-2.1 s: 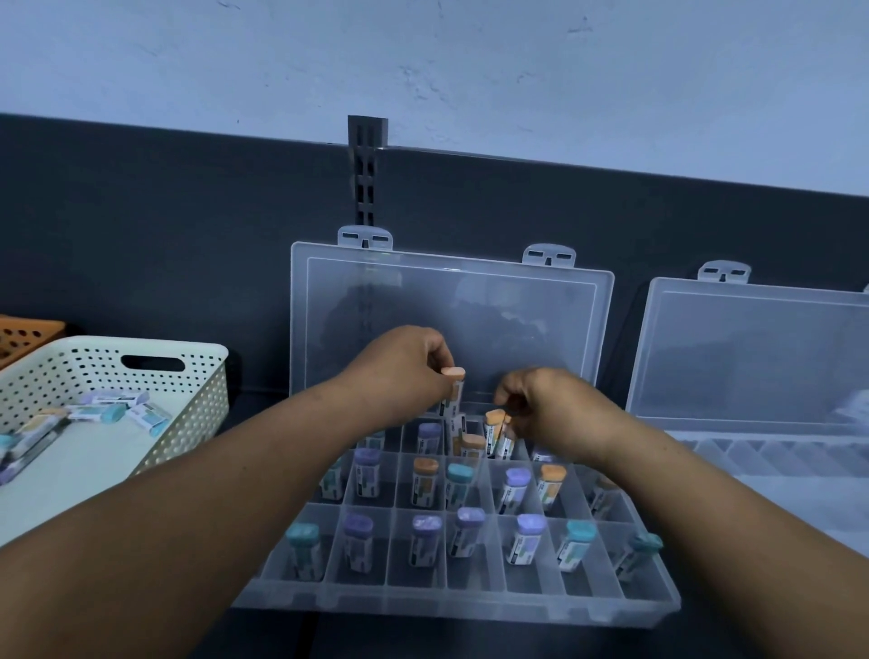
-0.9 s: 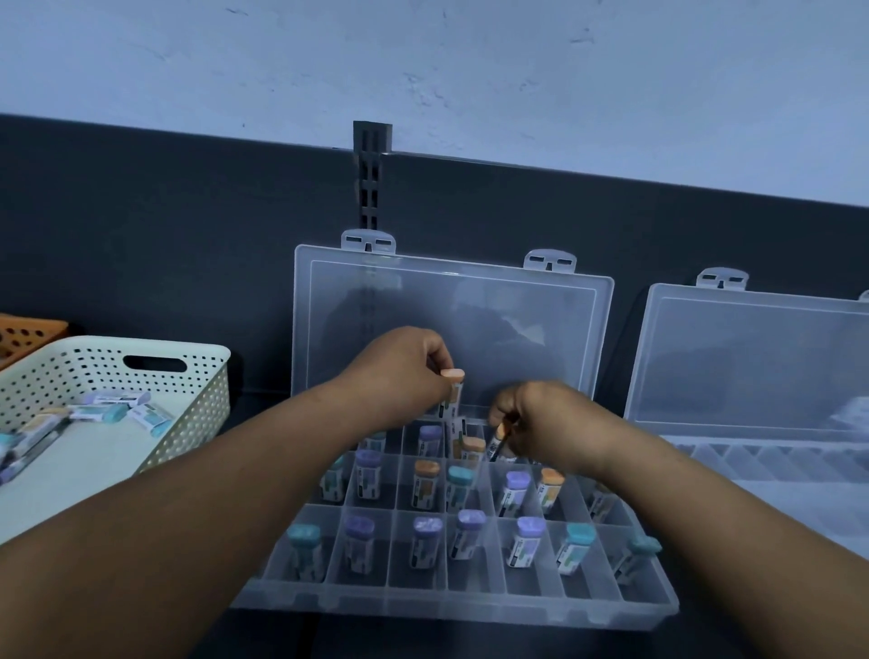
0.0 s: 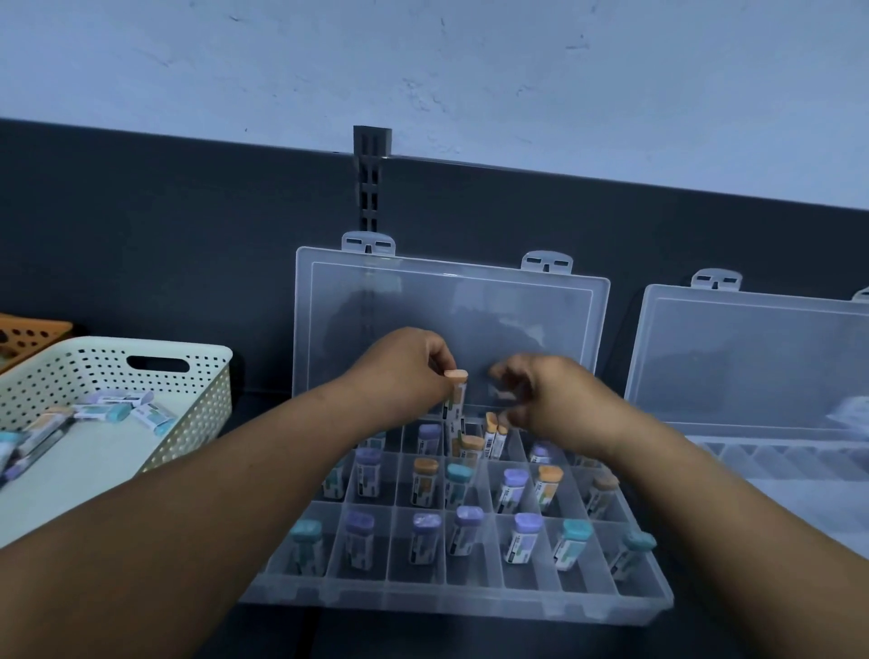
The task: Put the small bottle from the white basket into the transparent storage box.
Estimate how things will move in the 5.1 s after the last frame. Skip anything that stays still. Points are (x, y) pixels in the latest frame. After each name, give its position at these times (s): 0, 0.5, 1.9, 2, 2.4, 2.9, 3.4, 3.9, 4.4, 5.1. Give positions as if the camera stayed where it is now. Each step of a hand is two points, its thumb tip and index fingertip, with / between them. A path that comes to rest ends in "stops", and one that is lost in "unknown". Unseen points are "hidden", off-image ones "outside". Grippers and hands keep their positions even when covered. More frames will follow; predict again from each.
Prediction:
orange-capped small bottle: (455, 393) (518, 395) (525, 408) (527, 409) (530, 408) (513, 410) (525, 416) (520, 416) (525, 415) (543, 402)
left hand: (457, 383)/(457, 383) (444, 399)/(462, 390) (485, 437)/(489, 428) (480, 437)/(487, 435) (475, 415)/(478, 414) (473, 407)/(462, 416) (485, 449)/(486, 428) (482, 415)/(485, 415) (479, 422)/(478, 417) (469, 440)/(469, 405)
right hand: (499, 418)/(484, 375) (516, 399)/(511, 389) (506, 396)/(517, 400) (508, 397)/(520, 401) (513, 395)/(526, 400) (498, 409)/(511, 408) (509, 407)/(520, 407) (505, 408)/(514, 405) (511, 410)/(519, 408) (551, 399)/(533, 391)

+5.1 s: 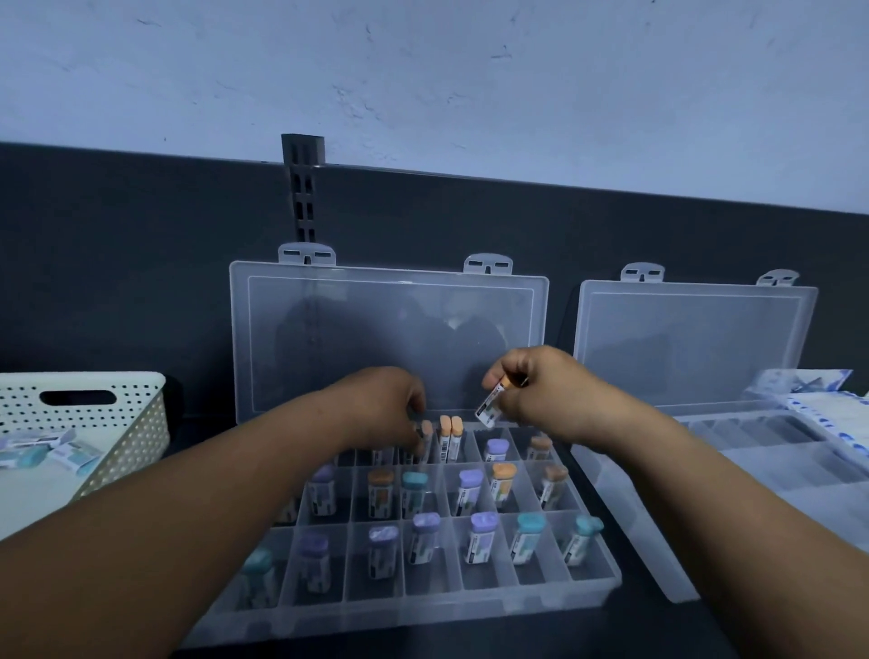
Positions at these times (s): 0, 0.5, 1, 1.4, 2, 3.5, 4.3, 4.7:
orange-capped small bottle: (493, 402) (551, 397) (572, 405) (560, 409) (531, 437) hidden hidden hidden
orange-capped small bottle: (539, 448) (539, 448) (533, 443) (528, 439) (522, 433) hidden hidden hidden
left hand: (425, 446)/(423, 411) (522, 426)/(523, 417) (548, 447)/(556, 450) (529, 412)/(524, 413) (519, 427)/(518, 424) outside (3, 462)/(47, 442) (39, 400)/(52, 388)
right hand: (501, 398)/(483, 392) (553, 390)/(558, 383) (576, 406)/(575, 394) (560, 404)/(568, 397) (536, 441)/(525, 428) outside/(9, 425) (45, 443)/(31, 450) (177, 360)/(180, 358)

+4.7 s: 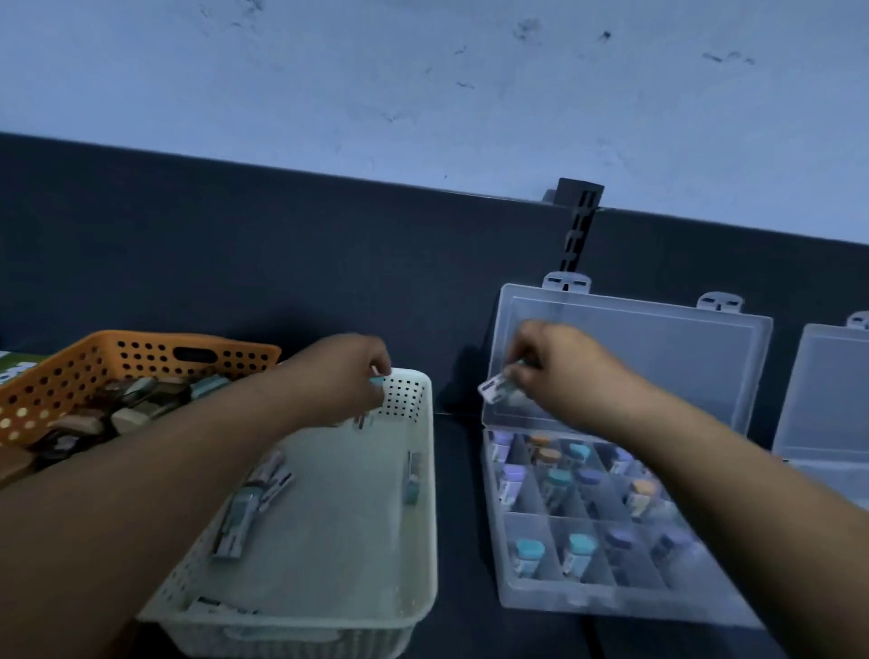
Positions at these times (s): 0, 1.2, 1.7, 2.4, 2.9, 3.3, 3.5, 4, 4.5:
teal-capped small bottle: (500, 386) (575, 452) (577, 449) (585, 446) stops
teal-capped small bottle: (369, 401) (516, 410) (511, 404) (562, 401) (608, 409) (625, 408) (627, 408) (635, 409) (633, 412)
left hand: (379, 388)/(388, 378) (510, 395)/(530, 385) (508, 390)/(529, 381) (557, 389)/(561, 374) (552, 450)/(554, 450) (551, 436)/(543, 440) (552, 433)/(545, 420) (545, 439)/(551, 429) (556, 429)/(544, 428)
right hand: (507, 367)/(508, 365) (582, 457)/(553, 444) (561, 422)/(580, 418) (556, 401)/(561, 380) (604, 414)/(612, 402) (622, 413)/(631, 402) (626, 412)/(633, 399) (635, 411)/(638, 399) (634, 413)/(633, 401)

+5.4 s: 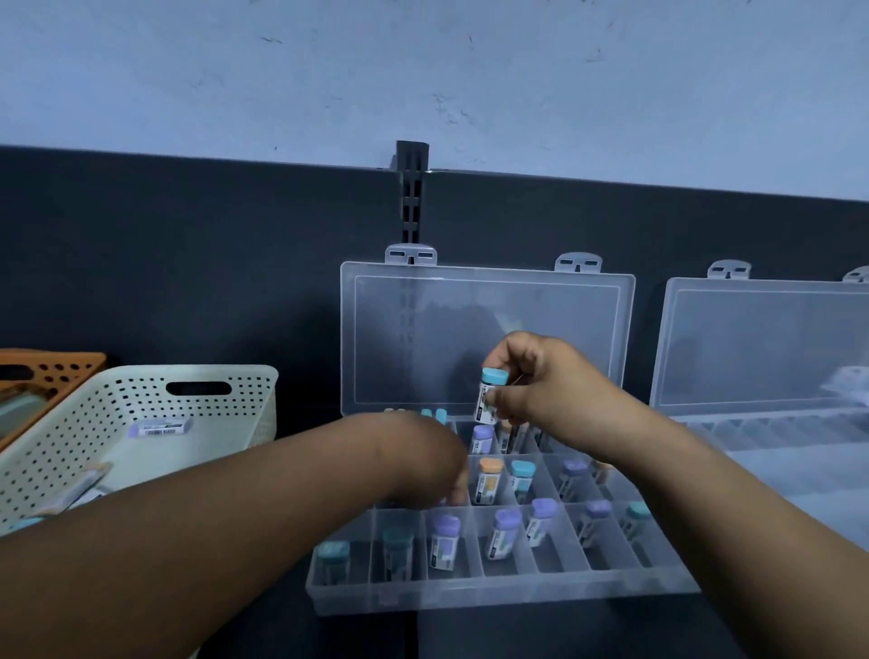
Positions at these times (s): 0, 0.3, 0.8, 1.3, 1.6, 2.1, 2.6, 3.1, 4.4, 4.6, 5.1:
teal-capped small bottle: (490, 394) (496, 394) (484, 397) (485, 397) (492, 393) (517, 392) (543, 384) (526, 399) (405, 479) stops
purple-capped small bottle: hidden hidden (441, 492) (443, 495) (442, 492) (450, 475) (484, 401) (483, 431) hidden hidden hidden
left hand: (432, 478)/(466, 492) (436, 482)/(456, 494) (433, 458)/(449, 478) (435, 476)/(450, 484) (432, 461)/(448, 480) (438, 450)/(452, 455) (478, 382)/(494, 388) (481, 418)/(482, 410) (374, 450)/(371, 449) (378, 454)/(383, 451) (373, 455)/(381, 444)
right hand: (489, 395)/(490, 383) (495, 393)/(498, 383) (483, 397)/(485, 387) (483, 399)/(485, 387) (492, 394)/(496, 384) (518, 393)/(519, 381) (548, 379)/(547, 373) (530, 393)/(531, 390) (415, 447)/(408, 456) (411, 447)/(406, 453) (412, 459)/(407, 443)

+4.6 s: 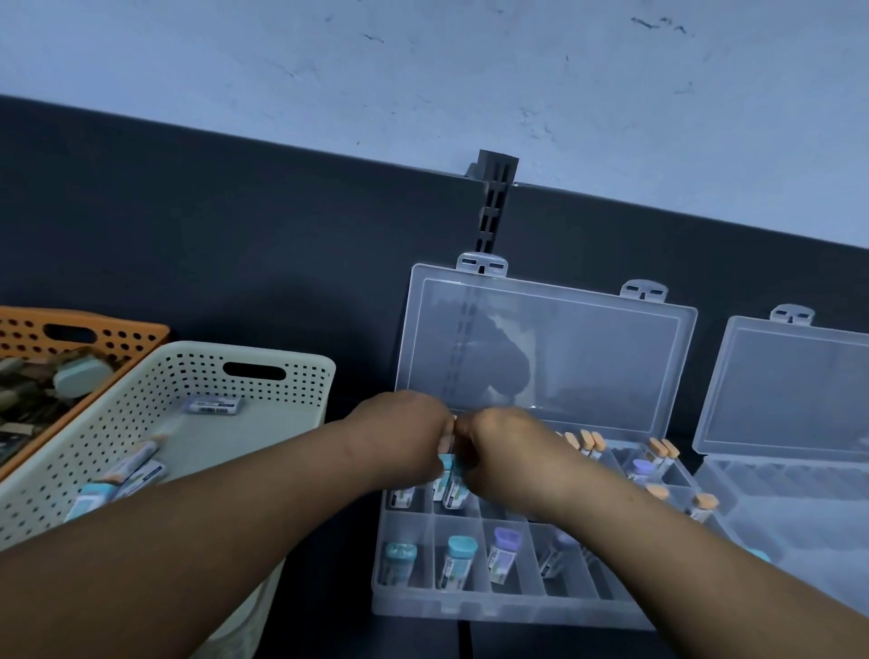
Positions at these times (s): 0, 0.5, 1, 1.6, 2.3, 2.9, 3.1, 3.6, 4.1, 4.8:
purple-capped small bottle: (140, 480) (140, 480) (140, 480) (181, 463) (226, 446) (368, 369) (460, 368) (562, 384) (600, 413) (685, 456)
orange-capped small bottle: (133, 461) (133, 461) (133, 461) (168, 467) (238, 420) (440, 355) (529, 373) (633, 411) (657, 417) (727, 486)
left hand: (435, 459)/(439, 456) (432, 459)/(438, 449) (234, 385)/(245, 377) (97, 400)/(139, 378) (179, 457)/(215, 421) (363, 352)/(370, 356) (467, 355)/(469, 366) (584, 374)/(590, 384) (623, 400)/(633, 407) (716, 450)/(726, 451)
right hand: (470, 456)/(470, 462) (470, 469)/(471, 452) (304, 423)/(300, 394) (156, 483)/(128, 458) (205, 457)/(223, 432) (453, 380)/(439, 371) (545, 393)/(554, 382) (668, 411)/(676, 408) (680, 404)/(684, 405) (745, 469)/(750, 470)

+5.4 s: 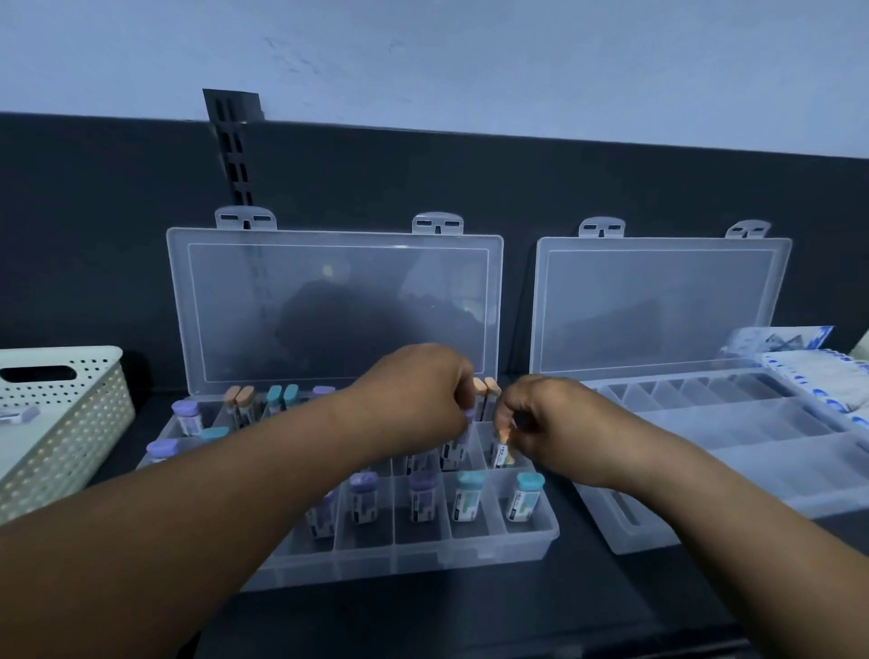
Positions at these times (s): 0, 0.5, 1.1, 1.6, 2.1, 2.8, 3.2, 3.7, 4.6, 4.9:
orange-capped small bottle: (504, 443) (494, 435) (486, 427) (486, 427) (486, 427) (486, 427) (486, 427) (486, 427) hidden hidden
purple-capped small bottle: (441, 412) (441, 412) (441, 412) (441, 412) (441, 412) (444, 403) (440, 401) (437, 391) hidden hidden
left hand: (461, 417)/(472, 413) (455, 426)/(467, 401) (466, 433)/(472, 397) (403, 406)/(419, 386) (391, 399)/(406, 387) (410, 380)/(421, 370) (395, 374)/(405, 371) (413, 376)/(420, 360) (374, 338)/(362, 329) (381, 342)/(369, 330)
right hand: (506, 432)/(500, 436) (501, 436)/(495, 418) (487, 436)/(477, 410) (455, 438)/(450, 432) (453, 436)/(454, 435) (459, 384)/(441, 391) (448, 390)/(426, 387) (455, 376)/(439, 376) (464, 402)/(435, 401) (456, 405)/(430, 403)

